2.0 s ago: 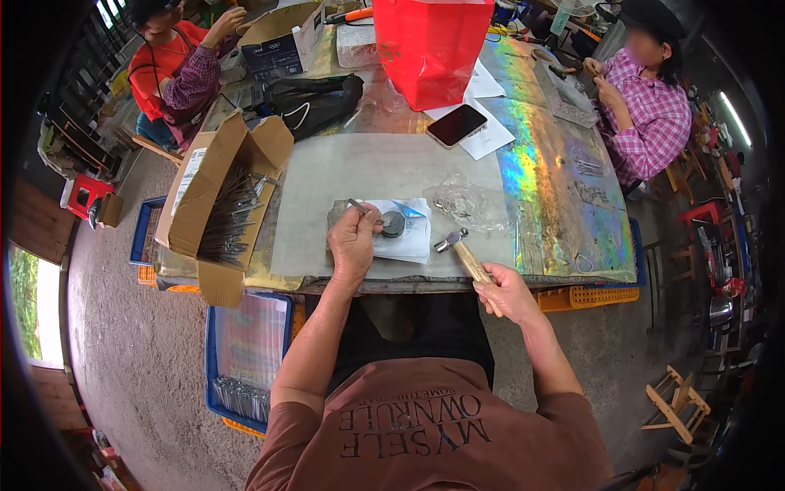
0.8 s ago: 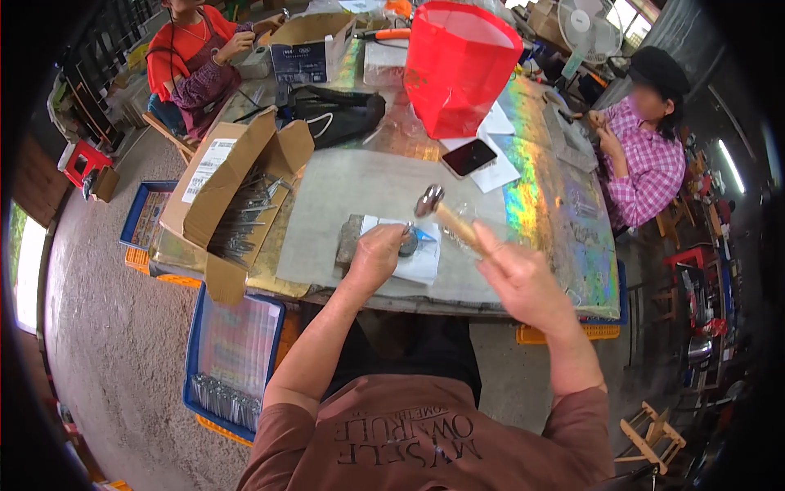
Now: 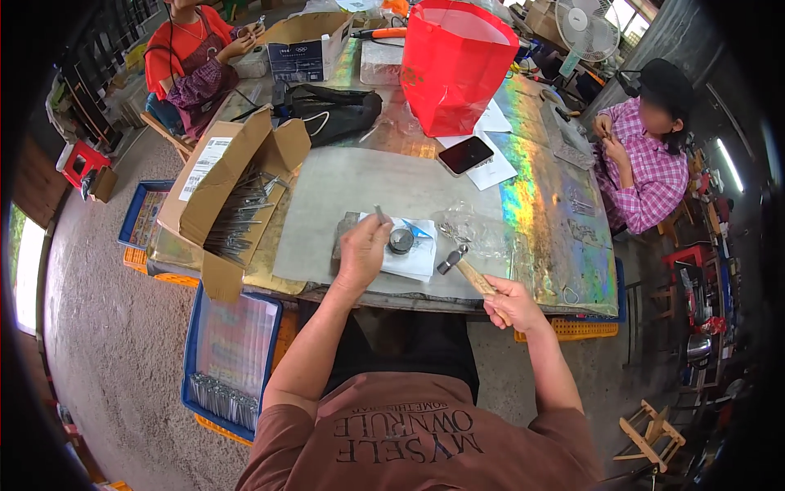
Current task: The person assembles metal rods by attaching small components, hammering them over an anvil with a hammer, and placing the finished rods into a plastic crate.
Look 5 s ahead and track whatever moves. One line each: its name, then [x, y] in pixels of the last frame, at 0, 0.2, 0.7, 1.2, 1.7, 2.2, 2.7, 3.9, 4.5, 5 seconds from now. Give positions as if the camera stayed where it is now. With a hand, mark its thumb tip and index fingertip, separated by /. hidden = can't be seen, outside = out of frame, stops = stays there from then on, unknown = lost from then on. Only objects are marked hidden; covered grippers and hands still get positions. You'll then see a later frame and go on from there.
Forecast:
slim silver metal rod: [381, 217] [340, 211] [323, 233] [320, 240] stops
slim silver metal rod: hidden hidden hidden hidden hidden [362, 266] [414, 296] [414, 304] [401, 281] [399, 288]
left hand: [389, 227]/[387, 224] [344, 225]/[341, 227] [321, 242]/[312, 243] [249, 226]/[251, 221] [249, 213]/[251, 211] [338, 252]/[338, 249] [394, 283]/[399, 275] [412, 317]/[415, 313] [411, 288]/[413, 286] [411, 292]/[414, 292]
right hand: [488, 296]/[477, 274] [486, 294]/[472, 280] [480, 296]/[484, 282] [494, 285]/[494, 277] [497, 286]/[497, 279] [451, 297]/[449, 286] [433, 307]/[429, 313] [471, 243]/[474, 244] [436, 306]/[434, 298] [429, 305]/[434, 297]

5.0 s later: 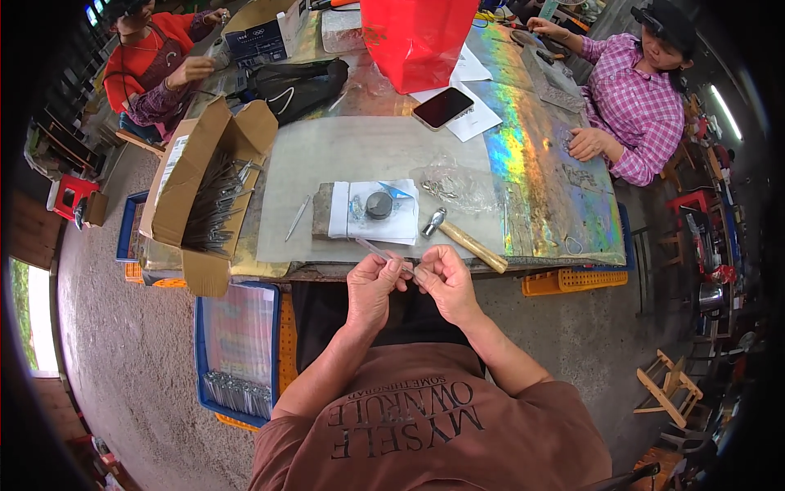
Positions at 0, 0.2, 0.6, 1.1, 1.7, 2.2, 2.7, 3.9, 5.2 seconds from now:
ball-peen hammer with wooden handle: [466, 242] [466, 242] [458, 237] [457, 236] [463, 245] [442, 201] [419, 176] [464, 235] [461, 236]
slim silver metal rod: [384, 255] [383, 254] [343, 215] [352, 190] [358, 187] [376, 188] [381, 187] [317, 181] [298, 217]
left hand: [397, 259]/[400, 257] [393, 256]/[397, 255] [359, 215]/[364, 215] [364, 191]/[366, 192] [368, 192]/[368, 193] [379, 195]/[376, 193] [384, 196]/[380, 193] [324, 196]/[321, 195] [244, 209]/[245, 202]
right hand: [418, 270]/[423, 261] [425, 266]/[427, 259] [477, 249]/[482, 241] [473, 253]/[480, 242] [472, 261]/[474, 260] [462, 239]/[458, 197] [458, 208]/[446, 163] [482, 253]/[469, 233] [483, 243]/[483, 236]

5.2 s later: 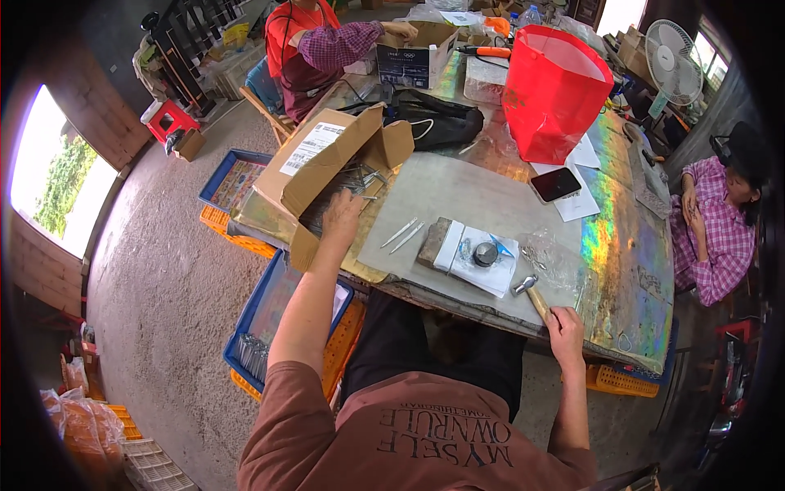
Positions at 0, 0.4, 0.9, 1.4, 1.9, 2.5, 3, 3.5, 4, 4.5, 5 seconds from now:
slim silver metal rod: hidden hidden hidden [486, 314] [469, 302] [464, 301] [479, 289] [475, 294] [458, 266] [462, 233] [448, 238]
left hand: [355, 209]/[358, 203] [401, 227]/[404, 222] [484, 320]/[490, 309] [483, 314]/[484, 305] [477, 303]/[481, 307] [476, 309]/[479, 309] [488, 294]/[491, 292] [483, 295]/[486, 295] [470, 268]/[472, 268] [471, 234]/[472, 235] [460, 239]/[461, 239]
right hand: [552, 315]/[554, 309] [560, 314]/[562, 305] [495, 318]/[499, 316] [513, 319]/[507, 327] [550, 273]/[550, 270] [550, 268]/[552, 268] [514, 309]/[518, 305] [501, 314]/[506, 310] [524, 312]/[530, 306] [543, 320]/[551, 313] [520, 282]/[522, 277]

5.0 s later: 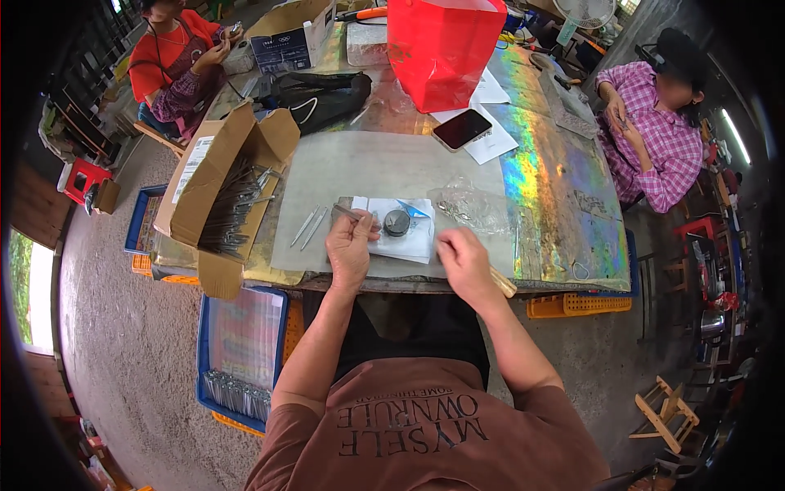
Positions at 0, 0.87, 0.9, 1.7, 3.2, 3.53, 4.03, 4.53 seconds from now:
slim silver metal rod: [356, 217] [348, 231] [347, 231] [343, 249] [391, 262] [385, 263] [397, 268] [389, 261]
left hand: [368, 215]/[369, 214] [362, 229]/[365, 229] [362, 229]/[365, 228] [353, 248]/[358, 248] [378, 268]/[381, 264] [384, 271]/[382, 269] [397, 277]/[394, 273] [395, 274]/[398, 278]
right hand: [445, 242]/[446, 236] [402, 210]/[406, 218] [402, 213]/[406, 221] [413, 268]/[413, 264] [407, 279]/[404, 273] [401, 276]/[400, 269] [401, 274]/[401, 272] [418, 269]/[415, 268]

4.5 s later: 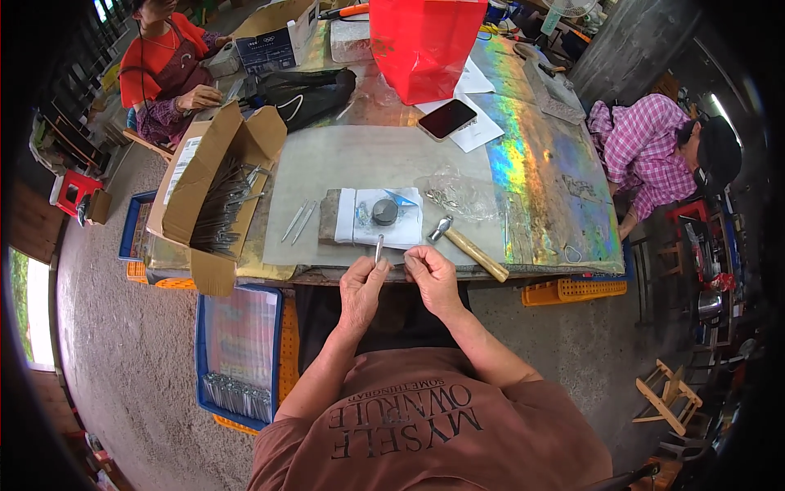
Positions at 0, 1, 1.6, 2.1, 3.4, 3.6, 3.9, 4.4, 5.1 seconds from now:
ball-peen hammer with wooden handle: [470, 250] [470, 250] [470, 250] [470, 250] [461, 244] [464, 245] [477, 238] [442, 152] [418, 196]
slim silver metal rod: [379, 252] [367, 261] [369, 261] [367, 242] [365, 193] [378, 195] [381, 194] stops
left hand: [385, 264]/[388, 268] [376, 259]/[384, 258] [383, 259]/[388, 259] [368, 234]/[377, 238] [375, 198]/[375, 202] [385, 201]/[381, 201] [386, 203]/[382, 202] [387, 205]/[382, 203] [392, 206]/[386, 204]
right hand: [408, 258]/[405, 258] [406, 275]/[403, 259] [406, 264]/[412, 246] [413, 256]/[413, 244] [478, 256]/[482, 245] [477, 262]/[481, 251] [480, 265]/[475, 245] [473, 210]/[468, 152] [450, 231]/[439, 183]

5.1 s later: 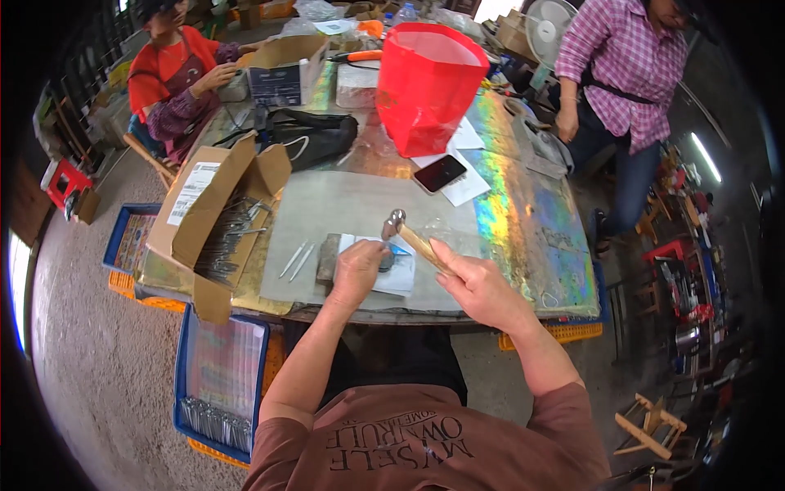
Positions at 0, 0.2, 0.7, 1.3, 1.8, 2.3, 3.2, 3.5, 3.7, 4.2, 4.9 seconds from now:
ball-peen hammer with wooden handle: [423, 247] [449, 255] [454, 297] stops
slim silver metal rod: [383, 247] [384, 244] [358, 236] [296, 245] [299, 258] stops
slim silver metal rod: hidden hidden hidden hidden hidden hidden [321, 274] [392, 311] [399, 309] [398, 315] hidden
left hand: [388, 253]/[383, 251] [388, 251]/[382, 250] [365, 245]/[360, 243] [296, 258]/[286, 254] [280, 256]/[274, 254] [245, 236]/[247, 232] [324, 274]/[324, 272] [395, 306]/[395, 303] [401, 307]/[402, 303] [409, 322]/[413, 321] unknown
right hand: [445, 278]/[438, 236] [459, 288]/[459, 249] [461, 310]/[452, 290] [460, 307]/[462, 290] [471, 300]/[472, 288] unknown

